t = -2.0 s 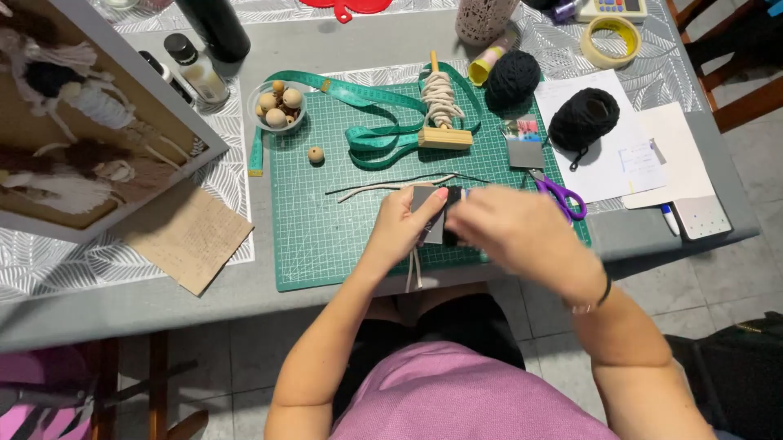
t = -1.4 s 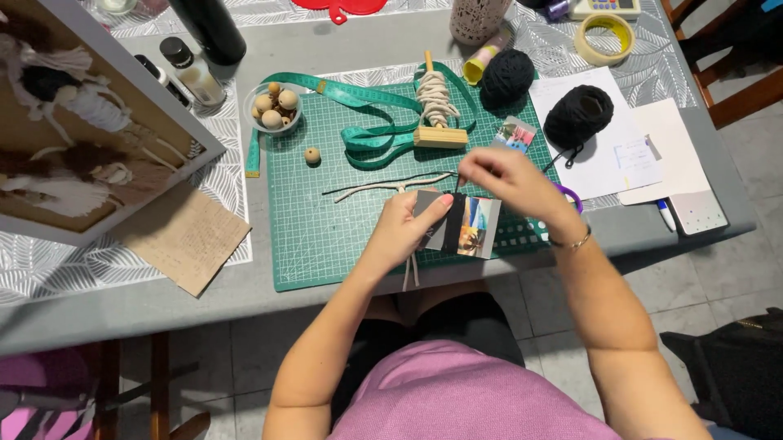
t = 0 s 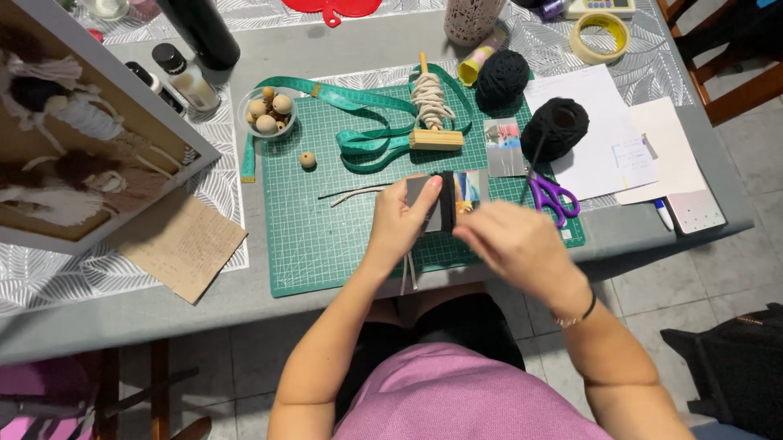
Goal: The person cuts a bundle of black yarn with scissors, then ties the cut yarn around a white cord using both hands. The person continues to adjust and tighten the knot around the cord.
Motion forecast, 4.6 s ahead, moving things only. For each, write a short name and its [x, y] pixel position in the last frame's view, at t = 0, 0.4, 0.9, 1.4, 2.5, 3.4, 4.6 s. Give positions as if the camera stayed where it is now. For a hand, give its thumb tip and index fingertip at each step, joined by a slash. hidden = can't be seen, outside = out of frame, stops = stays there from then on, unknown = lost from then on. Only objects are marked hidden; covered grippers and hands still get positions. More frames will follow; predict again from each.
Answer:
grey printed AVON card: [448, 202] [456, 213] [451, 206] [459, 222] [456, 219] [454, 224] [453, 206]
wound bundle of black yarn: [448, 202] [452, 213] [451, 204] [457, 222] [454, 218] [452, 223] [452, 206]
left hand: [440, 180]/[432, 204] [446, 186]/[440, 208] [442, 184]/[437, 210] [450, 196]/[443, 216] [446, 197]/[443, 213] [445, 198]/[437, 220] [441, 181]/[439, 204]
right hand: [458, 232]/[460, 230] [465, 226]/[470, 227] [465, 216]/[472, 218] [475, 210]/[469, 211] [469, 167]/[480, 175] [463, 147]/[468, 165] [459, 215]/[467, 225]

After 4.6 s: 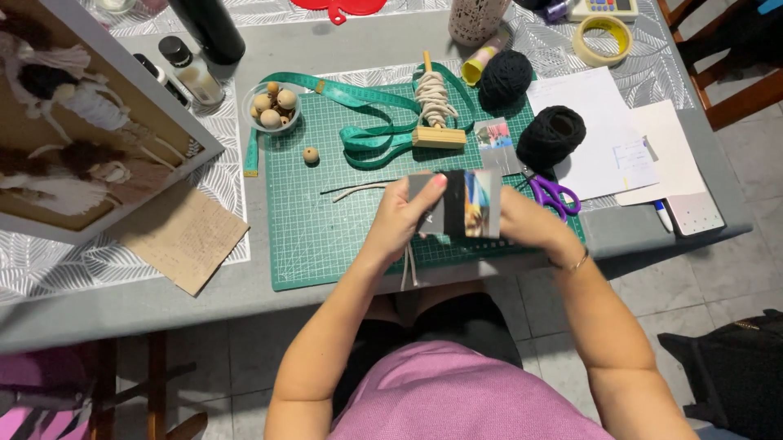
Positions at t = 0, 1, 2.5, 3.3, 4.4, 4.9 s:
grey printed AVON card: [455, 203] [451, 189] [444, 195] [442, 199] [439, 232] [438, 236]
purple-handled scissors: [546, 188] [546, 188] [546, 188] hidden [551, 192] [586, 215]
wound bundle of black yarn: [454, 203] [450, 189] [443, 195] [442, 199] [434, 232] [434, 235]
left hand: [444, 178]/[441, 201] [438, 167]/[439, 189] [436, 175]/[430, 193] [440, 174]/[435, 182] [436, 209]/[440, 211] [436, 212]/[442, 214]
right hand: [461, 213]/[469, 223] [467, 222]/[468, 230] [452, 173]/[446, 172] [445, 164]/[445, 166] [561, 208]/[560, 179] [599, 238]/[611, 208]

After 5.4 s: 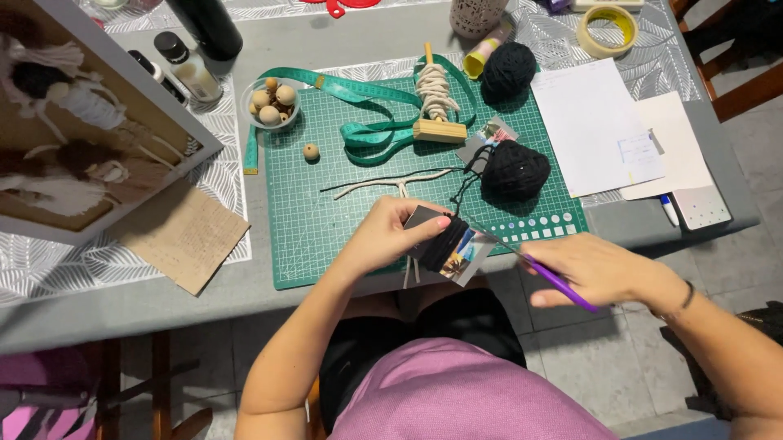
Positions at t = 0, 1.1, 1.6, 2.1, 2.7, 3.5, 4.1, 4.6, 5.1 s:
grey printed AVON card: [449, 246] [430, 249] [396, 270] [388, 272] [422, 240] [432, 231] [434, 206] [437, 204] [433, 197]
black yarn ball with hollow core: [514, 174] [514, 174] [514, 174] [586, 66] [581, 85] stops
purple-handled scissors: [533, 265] [553, 225] [582, 180] stops
wound bundle of black yarn: [443, 244] [424, 247] [395, 269] [388, 272] [420, 238] [427, 235] [436, 208] [441, 207] [440, 199]
left hand: [448, 222]/[454, 220] [428, 225]/[433, 227] [390, 249]/[400, 247] [382, 251]/[392, 246] [420, 217]/[425, 220] [432, 214]/[432, 187] [426, 197]/[436, 193] [442, 196]/[438, 207] [432, 188]/[435, 176]
right hand: [532, 303]/[541, 278] [544, 269]/[567, 243] [584, 177]/[590, 154] [566, 101]/[604, 40] [522, 116]/[521, 79] [442, 225]/[434, 207] [450, 207]/[454, 193] [453, 208]/[457, 190] [590, 216]/[597, 186]

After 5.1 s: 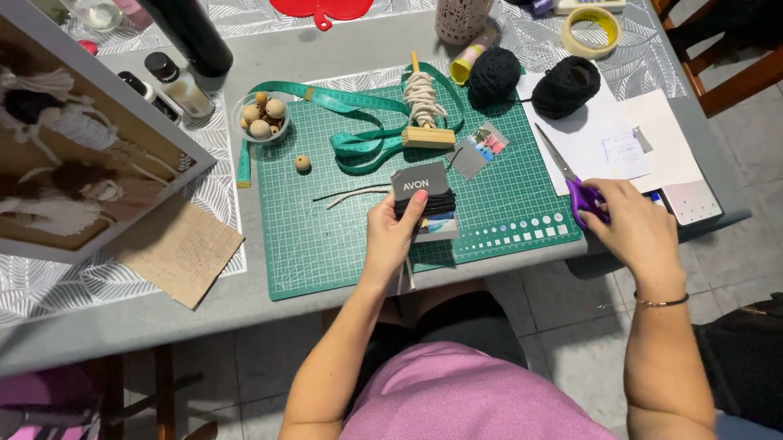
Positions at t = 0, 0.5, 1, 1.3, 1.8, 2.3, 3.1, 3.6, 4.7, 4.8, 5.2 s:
grey printed AVON card: [425, 202] [422, 194] [427, 196] [443, 211] [442, 215] [440, 214] [424, 201] [450, 220] [433, 191] [436, 194] [446, 198]
purple-handled scissors: [575, 185] [588, 247] [473, 278] [472, 260] [474, 261] [477, 259] [564, 209] [565, 193] stops
wound bundle of black yarn: [432, 204] [430, 197] [435, 198] [451, 213] [451, 219] [450, 216] [431, 203] [453, 223] [442, 193] stops
left hand: [423, 194]/[426, 181] [420, 187]/[424, 175] [426, 177]/[433, 185] [444, 194]/[449, 197] [439, 199]/[444, 203] [436, 202]/[441, 203] [421, 191]/[429, 183] [451, 209]/[451, 213] [454, 181]/[443, 182] [455, 192]/[443, 190] [451, 221]/[448, 193]
right hand: [583, 215]/[589, 185] [554, 275]/[571, 266] [497, 306]/[456, 312] [503, 284]/[447, 287] [517, 298]/[447, 287] [527, 297]/[445, 290] [543, 234]/[565, 208] [439, 193]/[443, 192] [442, 219]/[452, 240] [450, 219]/[459, 240] [465, 216]/[475, 237]

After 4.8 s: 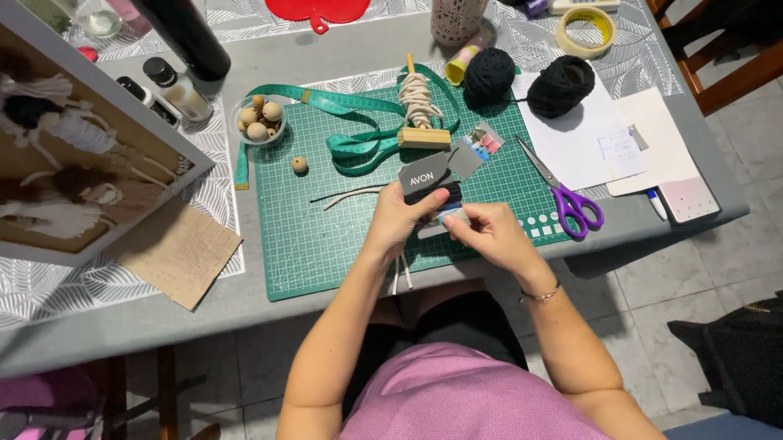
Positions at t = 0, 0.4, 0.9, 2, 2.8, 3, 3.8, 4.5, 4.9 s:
grey printed AVON card: [432, 194] [442, 198] [448, 196] [447, 214] [452, 209] [456, 207] [468, 230] [448, 191] [446, 197]
wound bundle of black yarn: [439, 196] [442, 197] [448, 195] [436, 215] [445, 197] [450, 195] [456, 224] [434, 189] [431, 197]
left hand: [451, 193]/[439, 190] [448, 222]/[444, 194] [442, 219]/[431, 200] [458, 198]/[455, 183] [453, 219]/[440, 224] [455, 223]/[443, 158] [474, 249]/[494, 218] [421, 149]/[456, 163] [446, 186]/[456, 172]
right hand: [446, 219]/[456, 240] [460, 216]/[471, 237] [467, 222]/[481, 238] [466, 203]/[474, 223] [470, 215]/[468, 210] [475, 214]/[472, 205] [474, 236]/[459, 234] [469, 190]/[474, 177] [466, 191]/[471, 178]

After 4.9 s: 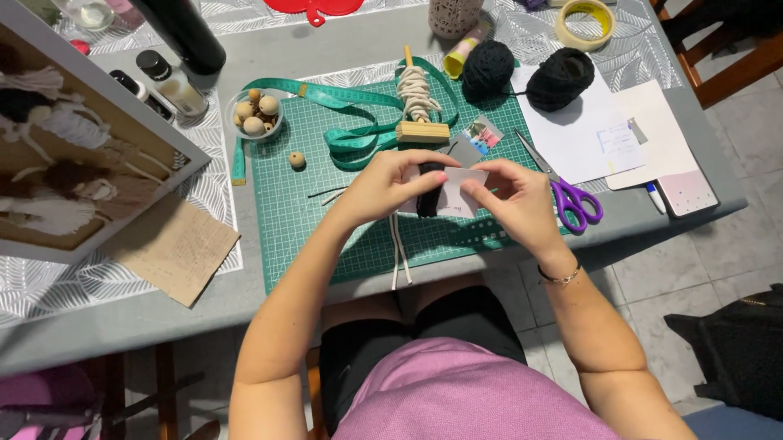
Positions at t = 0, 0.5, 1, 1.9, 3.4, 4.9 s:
grey printed AVON card: [445, 192] [448, 189] [459, 190] [446, 146] [544, 114] [574, 153]
wound bundle of black yarn: [429, 192] [431, 188] [435, 189] [439, 173] [433, 173] [447, 173]
left hand: [445, 180]/[455, 166] [443, 178]/[442, 166] [445, 170]/[447, 165] [413, 147]/[422, 147] [414, 142]/[425, 147] [458, 155]/[457, 134]
right hand: [465, 185]/[470, 173] [465, 182]/[468, 173] [474, 180]/[477, 172] [435, 198]/[458, 169] [562, 104]/[565, 114] [454, 182]/[445, 166]

